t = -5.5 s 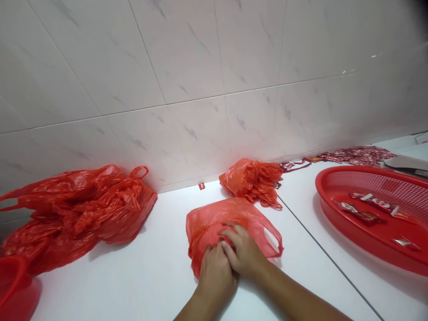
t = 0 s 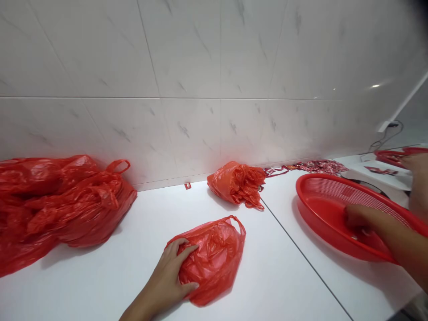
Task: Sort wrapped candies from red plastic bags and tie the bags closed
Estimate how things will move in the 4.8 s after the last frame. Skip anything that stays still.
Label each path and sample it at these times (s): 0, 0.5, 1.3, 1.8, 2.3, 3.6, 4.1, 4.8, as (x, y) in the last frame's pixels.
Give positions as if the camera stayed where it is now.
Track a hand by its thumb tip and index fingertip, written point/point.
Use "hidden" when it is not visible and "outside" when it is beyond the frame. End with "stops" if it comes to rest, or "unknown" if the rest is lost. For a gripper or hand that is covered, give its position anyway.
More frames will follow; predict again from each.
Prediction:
red plastic bag: (213, 258) (214, 259) (213, 261) (205, 263) (201, 282) (204, 285) (199, 286) (196, 289)
handful of wrapped candies: hidden hidden (247, 218) (223, 248) (215, 257) (210, 265) (206, 261) (213, 268)
left hand: (189, 284)/(197, 247) (189, 290)/(197, 248) (189, 294)/(197, 252) (198, 276)/(197, 254) (189, 260)/(191, 255) (188, 256)/(190, 264) (181, 253)/(185, 255) (189, 263)/(195, 253)

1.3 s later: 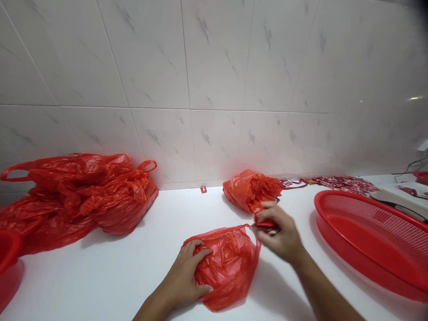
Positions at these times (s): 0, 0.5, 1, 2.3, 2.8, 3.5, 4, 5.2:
red plastic bag: (227, 264) (221, 264) (218, 281) (221, 285) (216, 285) (214, 286) (215, 273) (217, 284)
handful of wrapped candies: (265, 225) (240, 252) (232, 259) (226, 267) (222, 262) (230, 270) (224, 274) (221, 272)
left hand: (204, 293)/(213, 252) (214, 276)/(213, 255) (207, 257)/(208, 254) (207, 254)/(207, 262) (200, 250)/(203, 252) (208, 260)/(214, 252) (212, 265)/(216, 270) (211, 266)/(211, 275)
right hand: (262, 227)/(263, 225) (238, 251)/(231, 246) (235, 265)/(221, 249) (229, 267)/(223, 259) (225, 259)/(223, 257) (231, 254)/(227, 244) (224, 268)/(220, 240) (223, 268)/(218, 260)

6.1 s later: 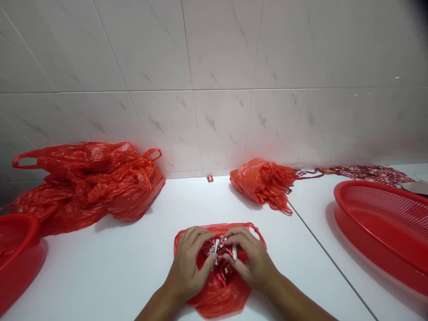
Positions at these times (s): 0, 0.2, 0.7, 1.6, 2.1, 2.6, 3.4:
red plastic bag: (220, 278) (216, 278) (217, 271) (218, 249) (215, 242) (218, 241) (226, 245)
handful of wrapped candies: (221, 257) (221, 257) (219, 260) (213, 248) hidden hidden hidden
left hand: (211, 251)/(215, 240) (196, 234)/(196, 226) (189, 240)/(181, 243) (169, 218)/(174, 219) (132, 236)/(145, 216) (151, 236)/(152, 223) (184, 236)/(184, 230)
right hand: (227, 255)/(225, 245) (225, 259)/(227, 254) (246, 232)/(249, 219) (266, 216)/(251, 212) (281, 213)/(278, 235) (275, 218)/(273, 192) (264, 239)/(277, 199)

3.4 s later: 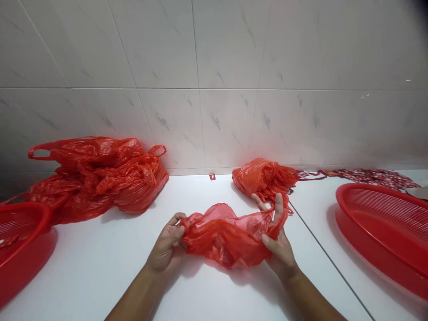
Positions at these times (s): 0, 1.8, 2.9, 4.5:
red plastic bag: (227, 238) (221, 259) (221, 257) (218, 274)
left hand: (187, 228)/(187, 223) (228, 287)/(222, 227) (230, 272)/(235, 237) (230, 262)/(223, 256)
right hand: (265, 234)/(279, 197) (228, 263)/(229, 271) (218, 262)/(220, 269) (223, 264)/(218, 265)

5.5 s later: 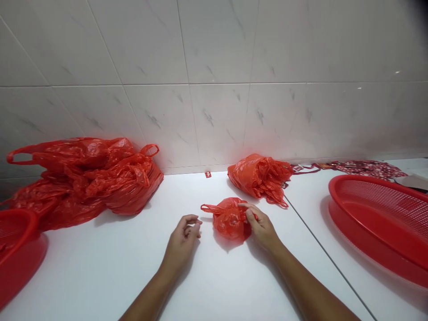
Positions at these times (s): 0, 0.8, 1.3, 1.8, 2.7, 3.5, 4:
red plastic bag: (231, 220) (212, 242) (212, 239) (212, 238) (216, 247) (223, 257) (220, 254)
left hand: (199, 222)/(197, 220) (209, 237)/(209, 229) (198, 220)/(197, 242) (208, 239)/(209, 218) (216, 258)/(212, 254) (227, 284)/(231, 233) (219, 258)/(219, 255)
right hand: (247, 209)/(238, 209) (231, 245)/(219, 263) (239, 217)/(241, 238) (234, 223)/(231, 238) (222, 258)/(220, 219) (230, 256)/(234, 254) (223, 254)/(227, 252)

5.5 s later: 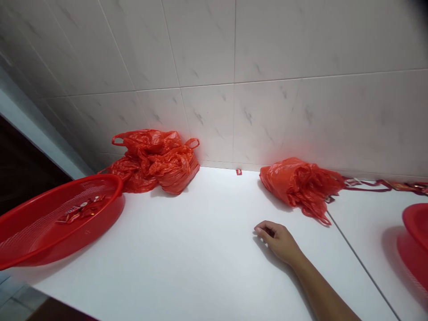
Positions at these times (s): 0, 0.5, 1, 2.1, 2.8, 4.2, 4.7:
crumpled red plastic bag: hidden hidden hidden hidden (226, 147) (249, 205) (235, 215)
right hand: (257, 229)/(257, 236) (259, 226)/(258, 232) (259, 227)/(257, 232) (262, 223)/(260, 229) (262, 222)/(259, 226) (273, 210)/(272, 219) (262, 218)/(261, 225)

